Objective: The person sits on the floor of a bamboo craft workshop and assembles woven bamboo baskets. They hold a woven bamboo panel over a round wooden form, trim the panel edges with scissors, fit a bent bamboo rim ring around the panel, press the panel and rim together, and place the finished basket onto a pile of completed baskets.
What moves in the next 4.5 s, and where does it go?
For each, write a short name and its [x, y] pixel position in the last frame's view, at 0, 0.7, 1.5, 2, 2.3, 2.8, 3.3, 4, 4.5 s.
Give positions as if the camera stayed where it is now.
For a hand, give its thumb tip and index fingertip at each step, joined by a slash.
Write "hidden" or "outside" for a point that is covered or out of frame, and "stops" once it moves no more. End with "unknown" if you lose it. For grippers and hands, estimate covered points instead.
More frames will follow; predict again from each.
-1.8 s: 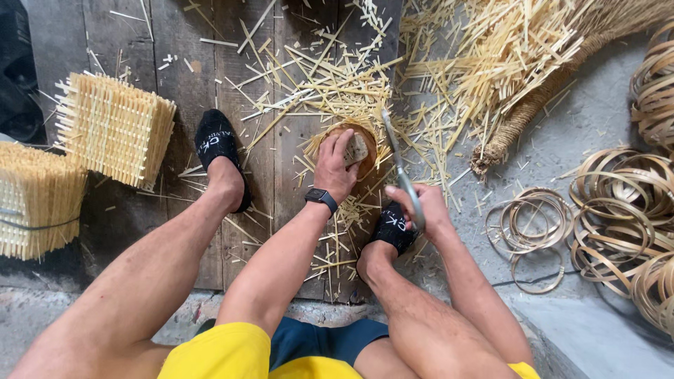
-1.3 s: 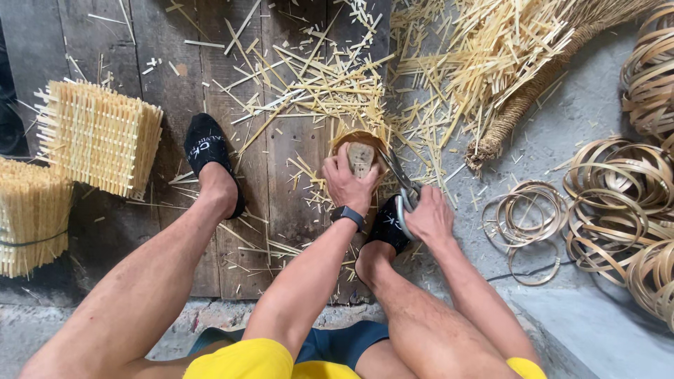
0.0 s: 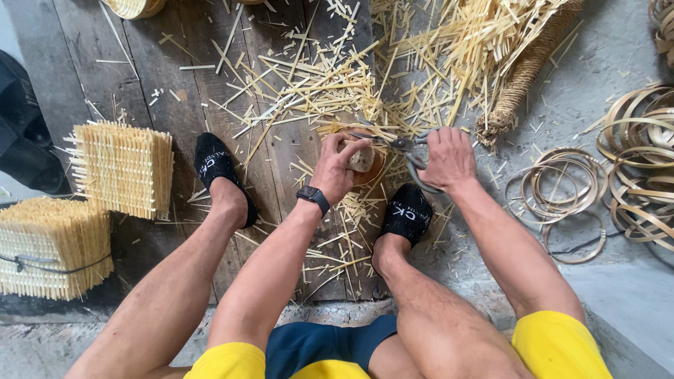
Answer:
large metal scissors: [405, 146] [410, 145] [407, 149] [405, 146] [395, 138] [401, 146] [441, 128] stops
round woven bamboo basket: [361, 156] [356, 151] [355, 154] [354, 155] [354, 157] [356, 158] [353, 160] [358, 171] [355, 168]
left hand: [345, 170]/[368, 141] [351, 182]/[373, 159] [348, 178]/[354, 139] [343, 179]/[361, 148] [354, 180]/[371, 160] [351, 189]/[371, 173] [334, 134]/[326, 130] [334, 148]/[333, 145] [336, 178]/[341, 175]
right hand: [425, 157]/[438, 148] [438, 150]/[446, 147] [437, 150]/[440, 150] [433, 151]/[440, 149] [422, 152]/[434, 141] [429, 159]/[435, 147] [442, 155]/[465, 137] [384, 166]/[383, 168] [380, 173]/[383, 175]

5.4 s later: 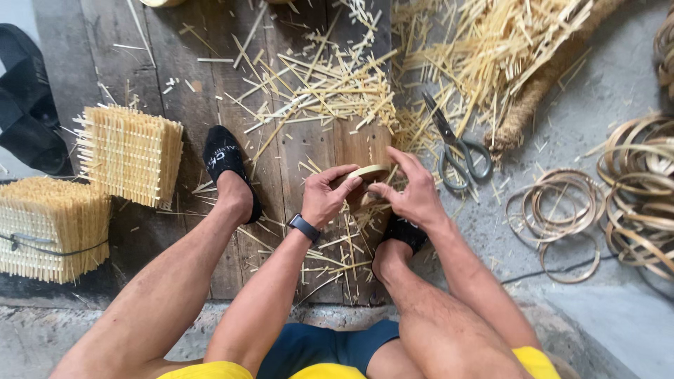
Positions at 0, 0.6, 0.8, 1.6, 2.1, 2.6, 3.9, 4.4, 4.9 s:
round wooden form: [361, 185] [388, 170] [392, 185] [385, 179] [371, 158] [371, 158] [371, 158] hidden hidden
round woven bamboo basket: [361, 175] [378, 156] [348, 167] outside stops
woven bamboo panel: hidden hidden hidden hidden hidden [133, 147] [148, 104] [350, 167] [347, 167]
left hand: [355, 180]/[354, 167] [378, 153]/[380, 149] [342, 127]/[345, 141] [368, 153]/[374, 164] [198, 129]/[179, 105] [180, 157]/[140, 154] [121, 99]/[122, 104] [332, 157]/[313, 144] [320, 160]/[308, 151]
right hand: [375, 188]/[387, 156] [388, 177]/[393, 178] [409, 180]/[399, 176] [410, 178]/[394, 165] [392, 167]/[386, 163] [404, 169]/[398, 175] [408, 177]/[401, 177] [388, 163]/[391, 159] [375, 162]/[381, 154]

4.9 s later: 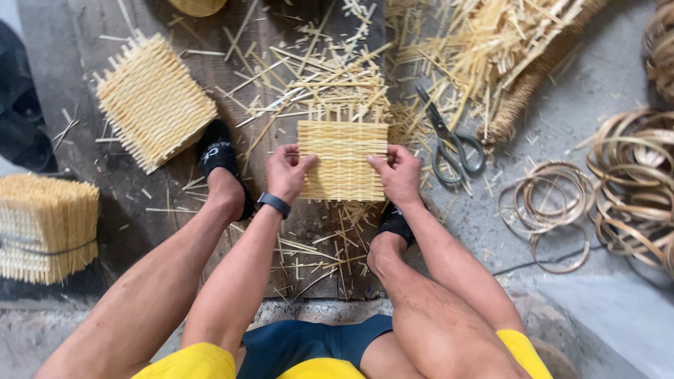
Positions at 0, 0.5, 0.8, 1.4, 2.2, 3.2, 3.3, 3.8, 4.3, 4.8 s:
woven bamboo panel: [342, 160] [341, 162] [341, 162] [341, 162] [341, 162] [341, 162] [341, 162] [351, 153] stops
bamboo rim ring: hidden [537, 192] [526, 197] [433, 144] [372, 210] [346, 140] [349, 135] [354, 151] [350, 146] [356, 149]
left hand: [314, 156]/[302, 147] [268, 147]/[247, 137] [269, 142]/[249, 127] [399, 159]/[406, 137] [305, 97]/[323, 153] [306, 94]/[310, 114] [312, 104]/[313, 108] [323, 146]/[321, 141] [321, 139]/[317, 133] [326, 144]/[322, 136]
right hand: [370, 157]/[375, 150] [523, 196]/[543, 196] [485, 222]/[494, 218] [436, 161]/[468, 144] [339, 155]/[346, 155] [393, 124]/[388, 134] [392, 130]/[391, 128] [381, 145]/[388, 140] [380, 138]/[383, 134] [381, 139]/[385, 135]

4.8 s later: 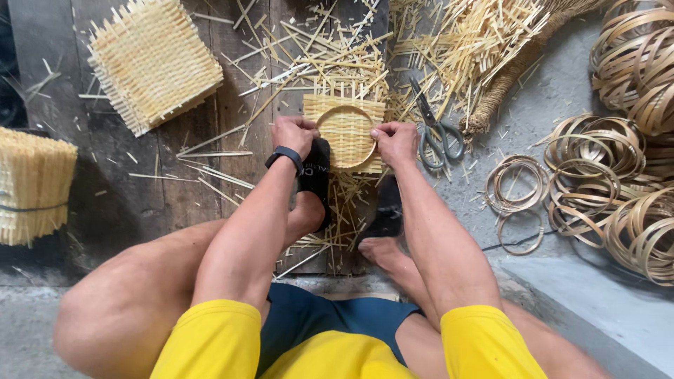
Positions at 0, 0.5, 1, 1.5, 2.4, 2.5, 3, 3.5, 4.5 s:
large metal scissors: [432, 124] [432, 124] [432, 124] [432, 124] [432, 124] [432, 124] [425, 132] [413, 162] [409, 148]
round wooden form: hidden hidden hidden hidden [348, 129] [335, 109] [329, 145] [345, 134] [354, 139]
woven bamboo panel: [344, 132] [345, 134] [355, 136] [357, 136] [361, 120] [352, 119] [340, 135] [352, 123] [359, 131]
bamboo rim ring: [345, 136] [346, 140] [353, 144] [351, 141] [350, 123] [340, 115] [329, 142] [344, 132] [353, 137]
left hand: [317, 129]/[313, 121] [318, 136]/[314, 129] [359, 112]/[360, 108] [356, 107]/[355, 109] [345, 120]/[340, 114] [334, 135]/[334, 134] [342, 156]/[335, 119] [343, 150]/[339, 109] [352, 158]/[348, 121]
right hand: [370, 128]/[374, 125] [374, 125]/[378, 130] [342, 165]/[337, 179] [343, 164]/[343, 186] [461, 116]/[470, 116] [451, 138]/[460, 137] [407, 163]/[428, 146] [398, 184]/[417, 179] [407, 169]/[422, 163]

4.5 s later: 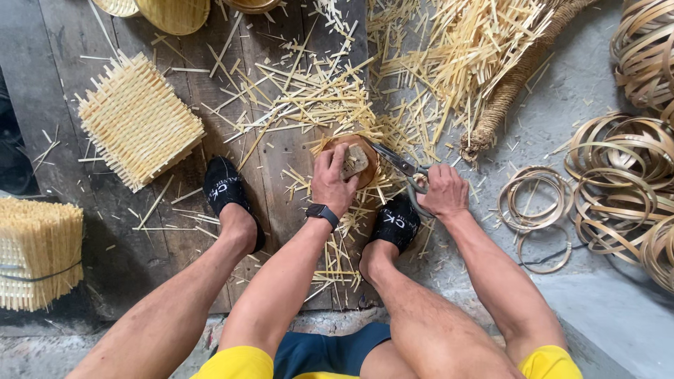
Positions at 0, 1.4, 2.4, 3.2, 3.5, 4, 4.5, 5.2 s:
large metal scissors: [409, 171] [401, 158] [390, 152] [392, 149] [400, 155] [415, 147] [440, 133] [440, 133]
round wooden form: [353, 161] [349, 157] [346, 163] [345, 164] [343, 164] [345, 167] [347, 179] [346, 176]
woven bamboo panel: [354, 157] [352, 152] [348, 158] [348, 160] [345, 161] [348, 163] [352, 173] [349, 175]
bamboo rim ring: [352, 159] [350, 155] [346, 160] [346, 162] [344, 162] [347, 164] [352, 173] [349, 175]
left hand: [354, 179]/[344, 144] [346, 187]/[361, 154] [340, 184]/[351, 153] [348, 186]/[357, 160] [335, 191]/[356, 171] [332, 191]/[356, 175] [345, 150]/[346, 145] [332, 194]/[336, 191]
right hand: [415, 182]/[431, 175] [413, 168]/[427, 160] [411, 166]/[420, 157] [408, 165]/[418, 153] [421, 162]/[431, 156] [434, 155]/[444, 159] [369, 174]/[371, 166] [370, 183]/[370, 185]

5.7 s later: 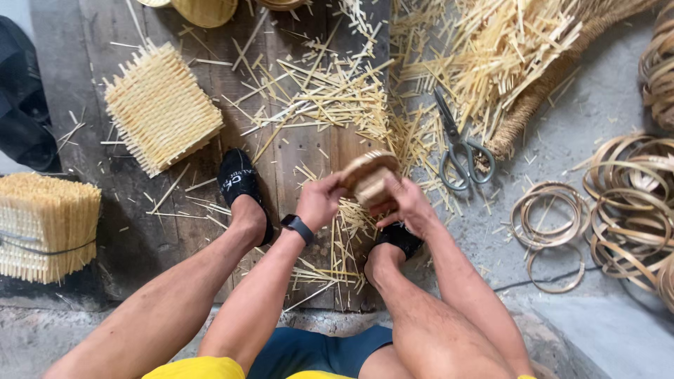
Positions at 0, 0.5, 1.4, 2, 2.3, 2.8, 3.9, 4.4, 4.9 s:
round wooden form: [371, 179] [382, 181] [408, 182] [363, 162] [363, 157] [362, 157] hidden hidden hidden
woven bamboo panel: [368, 166] [372, 172] outside stops
bamboo rim ring: [368, 166] [372, 172] outside stops
woven bamboo panel: [162, 107] [162, 107] [162, 107] [162, 107] [167, 106] [190, 67] [338, 158] stops
bamboo rim ring: hidden hidden hidden hidden hidden hidden [542, 213] [524, 211] [589, 202]
left hand: [340, 191]/[348, 176] [372, 170]/[363, 148] [273, 23]/[289, 37] [340, 146]/[338, 132] [204, 118]/[184, 90] [211, 104]/[214, 100] [293, 156]/[276, 145] [271, 139]/[262, 128] [410, 199]/[414, 184]
right hand: [387, 180]/[386, 183] [379, 187]/[389, 180] [420, 180]/[416, 168] [383, 167]/[381, 170] [387, 167]/[380, 172] [407, 161]/[398, 161] [489, 185]/[505, 185] [492, 225]/[497, 220] [573, 204]/[568, 206]

